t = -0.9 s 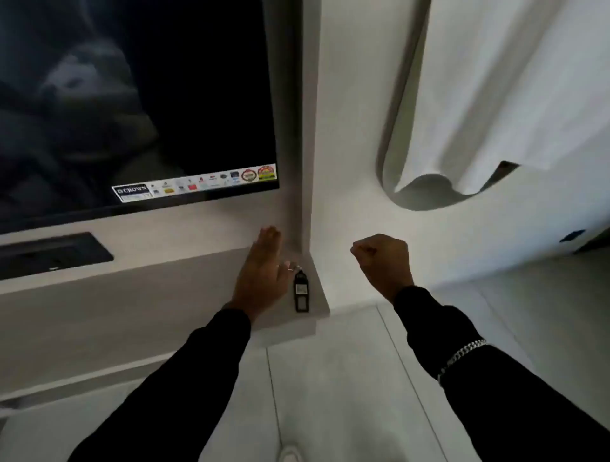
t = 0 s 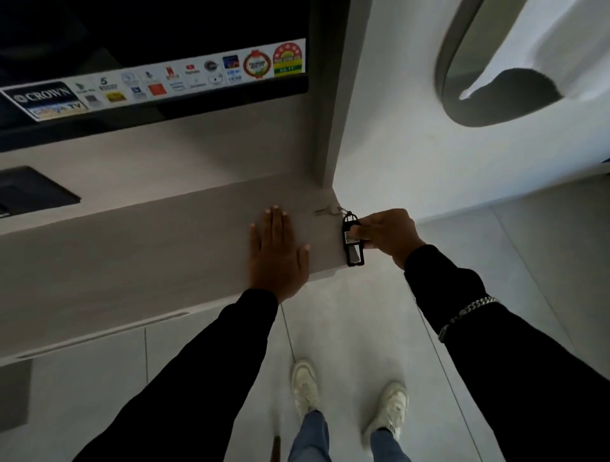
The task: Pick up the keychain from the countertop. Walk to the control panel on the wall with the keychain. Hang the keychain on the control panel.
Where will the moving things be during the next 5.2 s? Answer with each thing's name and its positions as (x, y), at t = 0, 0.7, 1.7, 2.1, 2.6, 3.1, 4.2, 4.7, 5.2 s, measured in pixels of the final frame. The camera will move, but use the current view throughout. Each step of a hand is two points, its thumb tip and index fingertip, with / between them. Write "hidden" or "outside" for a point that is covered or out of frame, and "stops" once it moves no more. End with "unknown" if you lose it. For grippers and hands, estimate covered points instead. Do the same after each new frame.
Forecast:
black keychain with key: (353, 237) outside outside outside outside outside outside outside outside
left hand: (304, 245)/(282, 216) outside outside outside outside outside outside outside outside
right hand: (352, 232)/(353, 231) outside outside outside outside outside outside outside outside

